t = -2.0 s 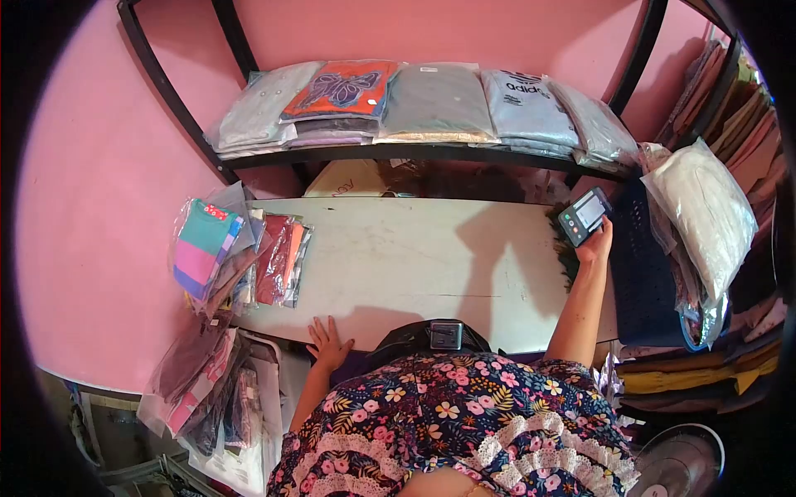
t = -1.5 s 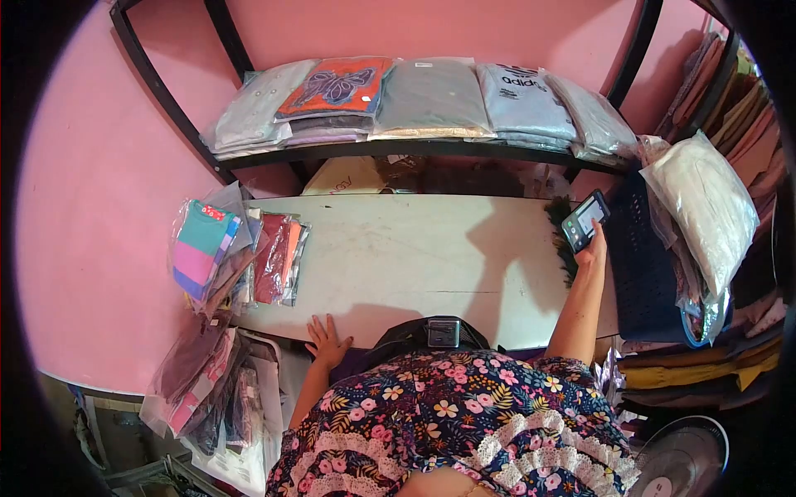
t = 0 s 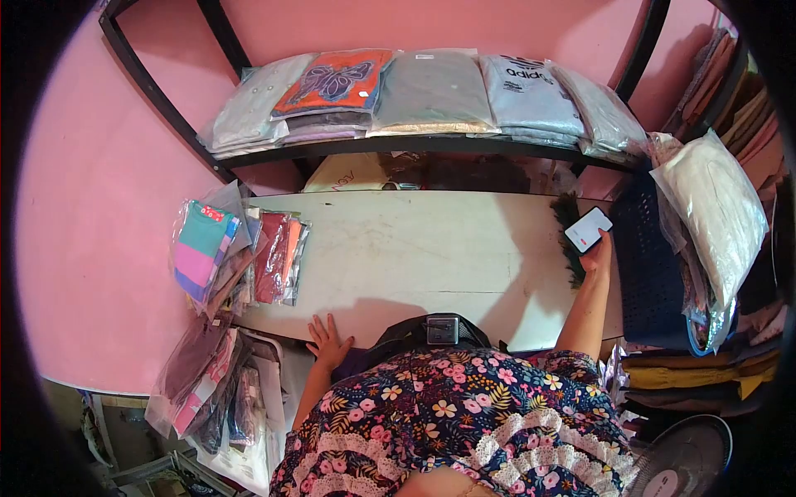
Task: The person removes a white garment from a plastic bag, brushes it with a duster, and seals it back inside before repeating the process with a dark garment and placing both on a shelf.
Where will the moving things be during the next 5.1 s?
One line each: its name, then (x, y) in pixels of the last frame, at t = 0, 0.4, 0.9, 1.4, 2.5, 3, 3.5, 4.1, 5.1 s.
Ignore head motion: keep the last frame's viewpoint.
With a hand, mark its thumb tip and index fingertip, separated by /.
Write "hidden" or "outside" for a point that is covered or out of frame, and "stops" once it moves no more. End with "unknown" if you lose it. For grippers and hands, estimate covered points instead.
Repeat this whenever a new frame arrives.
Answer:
smartphone: (588, 230) (586, 259) (583, 256) (607, 202) hidden hidden hidden hidden hidden
green and yellow feather duster: (572, 255) (572, 255) (572, 255) (572, 255) (572, 255) (572, 255) (572, 255) (577, 259) (474, 232)
right hand: (597, 229)/(591, 218) (584, 243)/(594, 256) (567, 267)/(606, 251) (609, 208)/(620, 194) unknown

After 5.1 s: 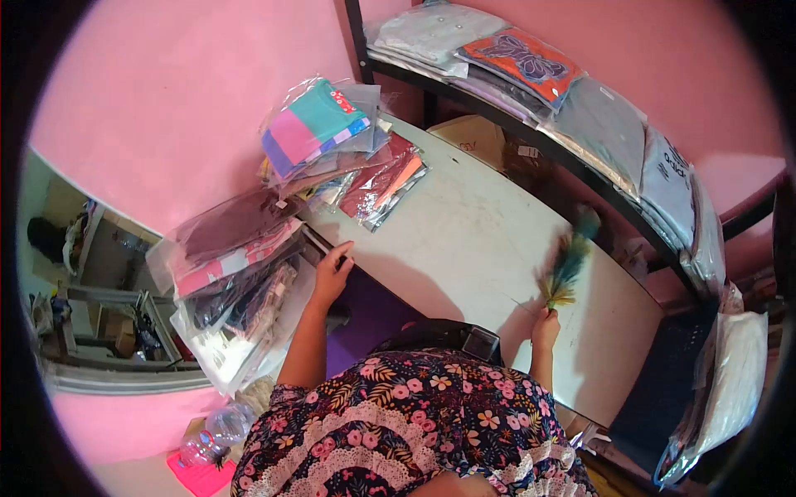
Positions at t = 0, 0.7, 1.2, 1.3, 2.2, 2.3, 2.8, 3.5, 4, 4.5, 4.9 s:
green and yellow feather duster: (567, 267) (463, 236) (565, 282) (602, 332) (632, 358) (615, 343) (624, 365) (623, 390) (638, 366) (645, 370) (645, 370)
cream garment in clear bag with green zip: (736, 376) (736, 376) (736, 376) (736, 376) (736, 376) (736, 376) (736, 376) (731, 360) (560, 307) (566, 305) (574, 322)
left hand: (354, 263)/(353, 247) (347, 227)/(351, 216) (364, 230)/(369, 220) (371, 232)/(377, 222) (572, 275)/(581, 268) (597, 288)/(607, 281) (710, 368)/(727, 368) (726, 290)/(730, 294) (462, 286)/(477, 279) (541, 296)/(540, 292) (591, 330)/(575, 325)
right hand: (538, 309)/(542, 311) (490, 291)/(500, 279) (543, 337)/(555, 333) (563, 352)/(572, 352) (598, 392)/(603, 391) (588, 391)/(591, 387) (603, 405)/(613, 400) (609, 406)/(618, 401) (616, 409)/(624, 405) (594, 340)/(594, 339) (578, 365)/(580, 361)

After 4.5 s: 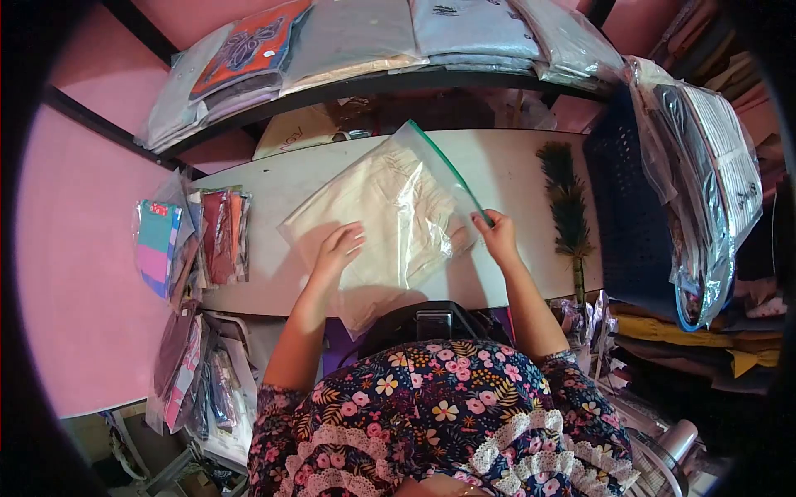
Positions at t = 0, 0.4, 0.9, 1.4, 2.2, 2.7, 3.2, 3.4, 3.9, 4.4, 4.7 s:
green and yellow feather duster: (568, 214) (568, 214) (568, 210) (554, 200) (394, 172) (389, 185) (317, 225) (304, 253) (331, 189) (290, 244) (323, 168)
cream garment in clear bag with green zip: (377, 224) (367, 238) (342, 193) (362, 227) (369, 203) (378, 196) stops
left hand: (352, 231)/(359, 225) (448, 220)/(429, 225) (278, 146)/(295, 133) (264, 262)/(264, 259) (288, 239)/(285, 244) (260, 278)/(257, 272) (254, 278)/(250, 269) (254, 277)/(246, 267) (272, 265)/(254, 246) (282, 265)/(271, 247) unknown
right hand: (473, 222)/(475, 220) (442, 272)/(442, 265) (564, 274)/(582, 258) (547, 262)/(552, 254) (426, 233)/(439, 210) (415, 251)/(421, 237) (366, 276)/(367, 261) (364, 276)/(365, 262) (366, 254)/(371, 238) (347, 259)/(346, 244) (355, 221)/(360, 205)

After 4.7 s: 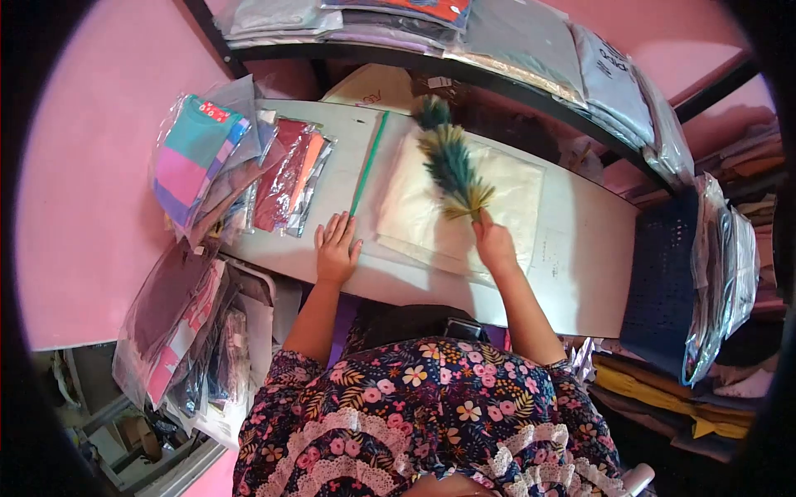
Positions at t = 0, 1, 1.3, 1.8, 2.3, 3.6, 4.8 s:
green and yellow feather duster: (451, 162) (489, 249) (571, 220) (497, 235) (465, 250) (437, 200) (550, 211)
right hand: (472, 228)/(477, 214) (541, 313)/(546, 297) (556, 294)/(568, 280) (542, 291)/(547, 291) (528, 291)/(535, 284) (496, 254)/(496, 240) (560, 276)/(564, 274)

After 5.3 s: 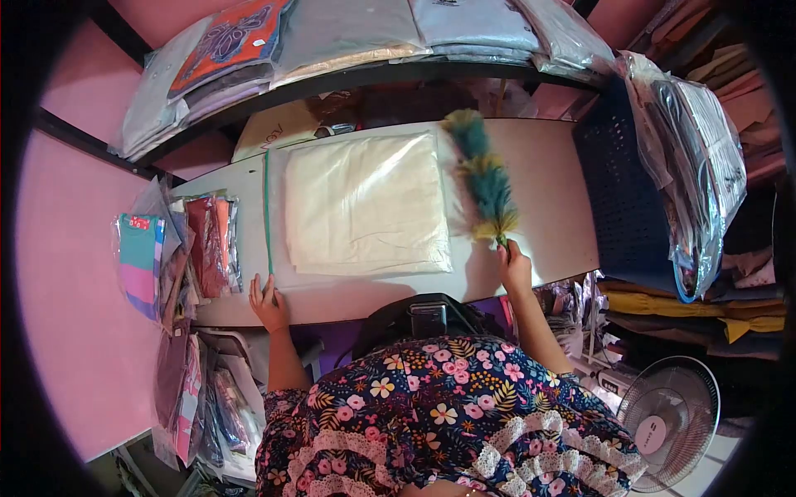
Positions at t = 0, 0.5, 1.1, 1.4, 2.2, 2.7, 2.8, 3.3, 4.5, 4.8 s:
green and yellow feather duster: (485, 183) (443, 171) (364, 234) (325, 276) (332, 227) (434, 186) (473, 177) (536, 181) (530, 195) (391, 235)
cream garment in clear bag with green zip: (361, 206) (356, 208) (356, 214) (364, 213) (380, 204) (375, 208) (379, 209) (380, 221) (409, 206) (407, 205)
left hand: (273, 291)/(270, 276) (274, 276)/(270, 276) (282, 300)/(279, 303) (282, 301)/(282, 304) (314, 253)/(304, 230) (320, 236)/(307, 219) (317, 234)/(308, 222) (306, 216)/(300, 220) (312, 266)/(312, 264) (314, 268)/(315, 270)
right hand: (496, 251)/(500, 247) (473, 246)/(477, 238) (441, 255)/(447, 249) (402, 278)/(407, 268) (398, 265)/(410, 259) (475, 250)/(484, 251) (493, 243)/(501, 246) (484, 175)/(487, 170) (538, 251)/(549, 237) (461, 281)/(454, 266)

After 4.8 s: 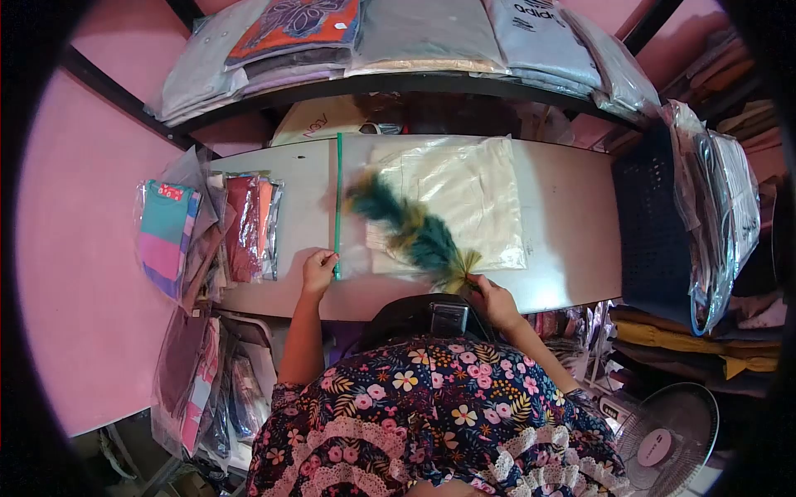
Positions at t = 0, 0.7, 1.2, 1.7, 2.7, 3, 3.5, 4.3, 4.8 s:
green and yellow feather duster: (418, 235) (468, 179) (379, 240) (391, 185) (497, 175) (545, 213) (502, 197) (452, 192) (465, 181)
left hand: (338, 255)/(338, 257) (327, 255)/(329, 254) (343, 263)/(315, 237) (360, 273)/(345, 244) (365, 271)/(350, 240) (364, 271)/(351, 239) (354, 267)/(342, 239) (361, 253)/(341, 222) (381, 258)/(367, 225)
right hand: (476, 293)/(473, 277) (482, 256)/(485, 241) (451, 266)/(446, 251) (460, 214)/(458, 200) (520, 253)/(526, 242) (535, 274)/(541, 266) (512, 282)/(516, 272) (485, 276)/(484, 264) (505, 252)/(507, 238)

